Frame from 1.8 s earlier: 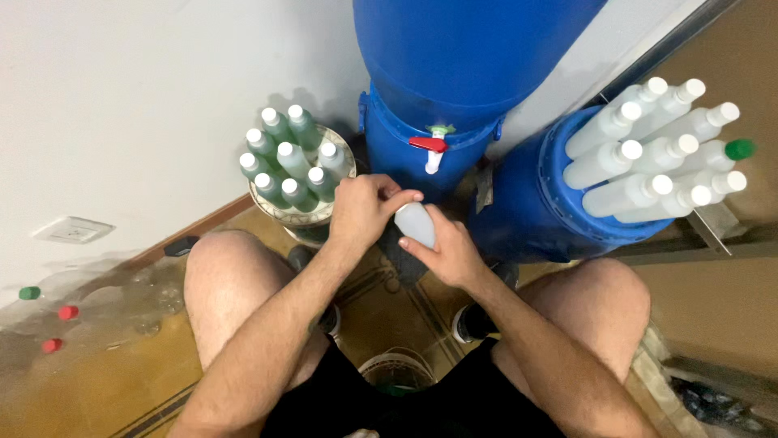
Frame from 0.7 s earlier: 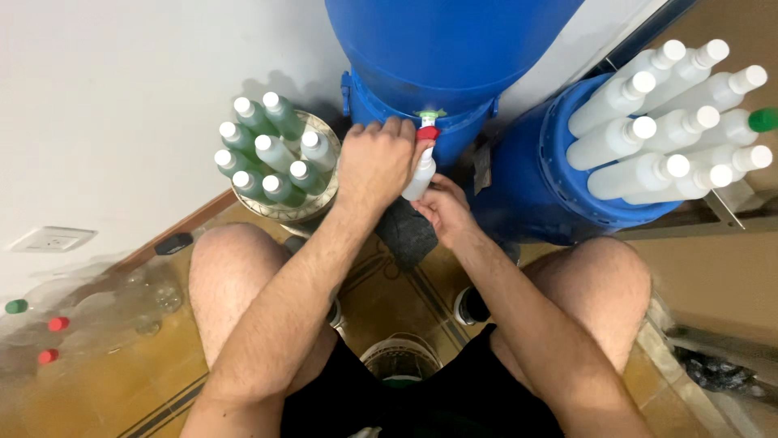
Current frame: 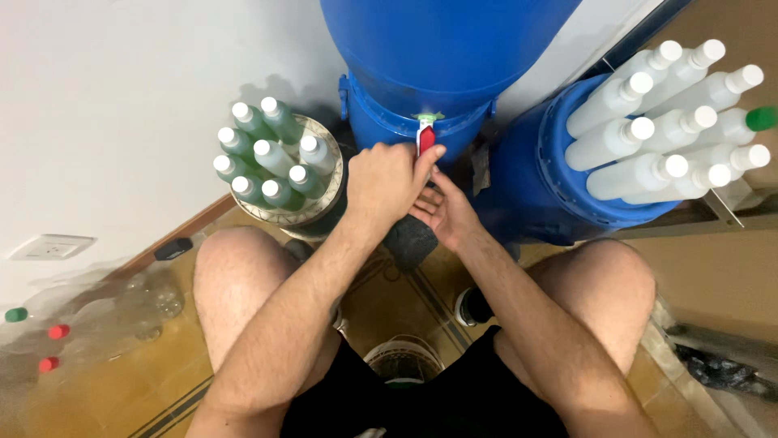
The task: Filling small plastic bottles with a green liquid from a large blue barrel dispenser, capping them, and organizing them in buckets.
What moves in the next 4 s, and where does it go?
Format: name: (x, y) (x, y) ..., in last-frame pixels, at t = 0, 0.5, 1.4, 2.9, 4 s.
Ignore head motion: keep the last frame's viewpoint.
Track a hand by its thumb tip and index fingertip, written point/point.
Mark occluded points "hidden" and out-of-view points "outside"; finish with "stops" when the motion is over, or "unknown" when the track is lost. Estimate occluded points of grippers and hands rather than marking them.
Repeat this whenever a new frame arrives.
left hand: (441, 150)/(409, 172) (416, 176)/(410, 156) stops
right hand: (430, 165)/(421, 172) (428, 165)/(426, 168) (427, 180)/(424, 165) (430, 173)/(425, 161) (428, 169)/(425, 159)

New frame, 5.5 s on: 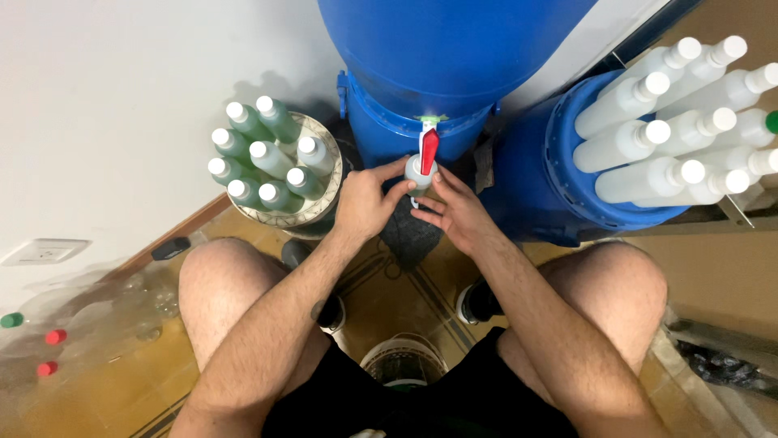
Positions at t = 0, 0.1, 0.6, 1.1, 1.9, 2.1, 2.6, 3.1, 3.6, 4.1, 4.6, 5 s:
small plastic bottle: (419, 174) (419, 174) (419, 173) (419, 174) (419, 172) (419, 172) (419, 172) (418, 170) (421, 175) (417, 177) (399, 206) (397, 206)
red tap handle: (429, 151) (429, 151) (429, 151) (429, 151) (429, 151) (429, 151) (429, 151) (427, 147) (423, 145) (421, 137) stops
left hand: (415, 179)/(412, 158) (416, 179)/(412, 157) (416, 180)/(412, 157) (415, 179)/(411, 157) (416, 179)/(412, 156) (416, 180)/(412, 155) (431, 193)/(424, 146) (433, 174)/(423, 144) (424, 166)/(426, 138) (402, 141)/(410, 129) (401, 197)/(413, 191) (389, 203)/(403, 187)
right hand: (432, 170)/(427, 160) (432, 170)/(426, 160) (432, 170)/(427, 160) (432, 171)/(428, 162) (432, 171)/(428, 159) (432, 168)/(427, 157) (436, 182)/(431, 162) (415, 195)/(421, 156) (411, 195)/(420, 155) (400, 190)/(412, 168) (384, 224)/(396, 198) (381, 223)/(389, 191)

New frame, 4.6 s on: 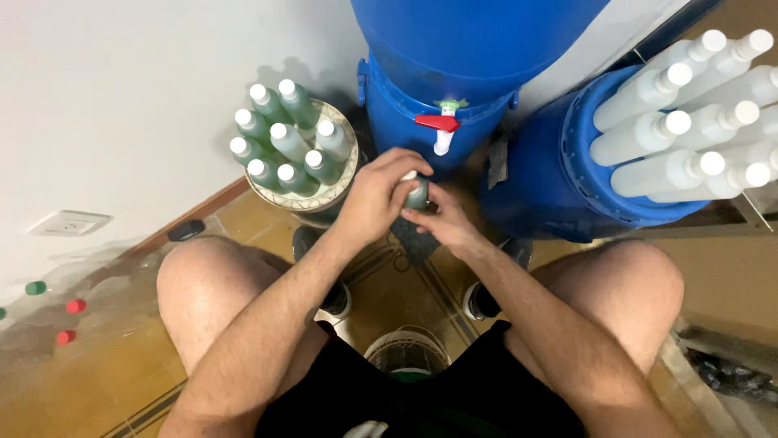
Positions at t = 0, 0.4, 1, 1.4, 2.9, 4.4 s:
small plastic bottle: (416, 192) (414, 191) (419, 199) (417, 193) (298, 104) (322, 115)
small plastic bottle: (333, 140) (333, 140) (333, 140) (333, 140) (333, 140) (422, 196)
white bottle cap: (408, 176) (410, 183) (408, 189) (408, 185) (284, 85) (313, 100)
white bottle cap: (326, 128) (326, 128) (326, 128) (326, 128) (326, 128) (413, 171)
left hand: (419, 181)/(432, 174) (408, 185)/(423, 171) (417, 201)/(428, 184) (420, 206)/(447, 170) (315, 110)/(318, 93) (412, 177)/(435, 161)
right hand: (399, 211)/(411, 186) (397, 209)/(405, 178) (399, 213)/(408, 181) (403, 213)/(412, 182) (422, 247)/(414, 216) (406, 214)/(426, 189)

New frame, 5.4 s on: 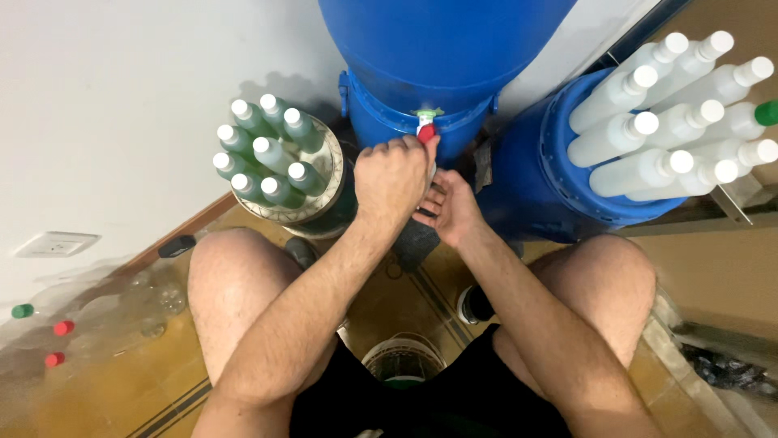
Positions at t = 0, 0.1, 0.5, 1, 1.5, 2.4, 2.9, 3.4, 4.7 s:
small plastic bottle: (429, 174) (428, 175) (425, 179) (415, 177) stops
red tap handle: (425, 134) (425, 135) (426, 143) (424, 152) stops
left hand: (435, 143)/(410, 158) (437, 143)/(411, 160) (430, 137)/(417, 174) (409, 163)/(411, 161) (409, 165)/(408, 170) stops

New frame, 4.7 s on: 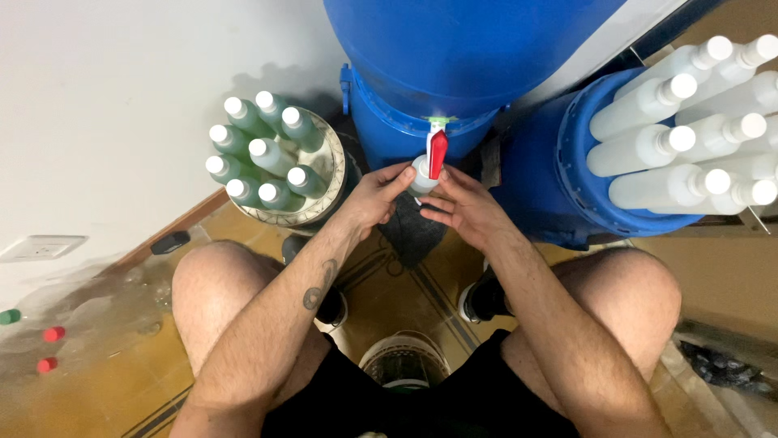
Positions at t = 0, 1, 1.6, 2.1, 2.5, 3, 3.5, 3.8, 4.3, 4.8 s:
left hand: (416, 167)/(411, 164) (416, 166)/(411, 164) (416, 168)/(413, 172) (418, 168)/(414, 179) (420, 166)/(417, 179) (418, 167)/(417, 177) (450, 180)/(435, 141) (439, 177)/(428, 142) (438, 175)/(430, 143) (432, 171)/(432, 135)
right hand: (438, 166)/(433, 162) (438, 166)/(433, 161) (437, 168)/(435, 168) (437, 169)/(434, 177) (437, 170)/(433, 177) (437, 169)/(436, 175) (440, 174)/(436, 169) (441, 172)/(436, 168) (426, 197)/(427, 163) (412, 198)/(423, 164)

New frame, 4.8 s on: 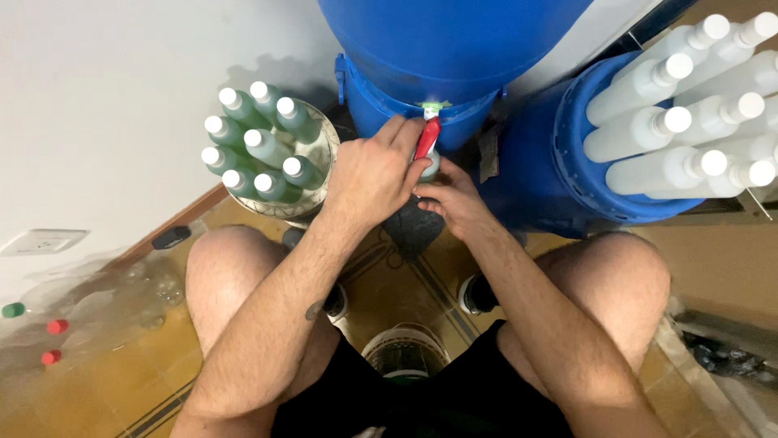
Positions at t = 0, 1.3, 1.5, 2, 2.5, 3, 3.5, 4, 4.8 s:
small plastic bottle: (427, 167) (401, 207) (401, 208) (408, 204) (407, 208) (415, 193) (355, 169) (306, 143) (301, 151)
white bottle cap: hidden hidden hidden (398, 194) (399, 203) (403, 176) (345, 151) (302, 126) (296, 138)
left hand: (425, 163)/(424, 127) (400, 193)/(421, 174) (402, 191)/(422, 170) (412, 205)/(412, 185) (401, 205)/(426, 199) (414, 192)/(401, 163) (354, 159)/(357, 138) (302, 137)/(306, 120) (249, 136)/(251, 132)
right hand: (408, 191)/(418, 157) (382, 219)/(390, 194) (383, 218)/(392, 189) (390, 217)/(403, 186) (389, 218)/(403, 182) (398, 213)/(406, 182) (402, 221)/(406, 179) (403, 244)/(395, 211) (402, 246)/(394, 215)

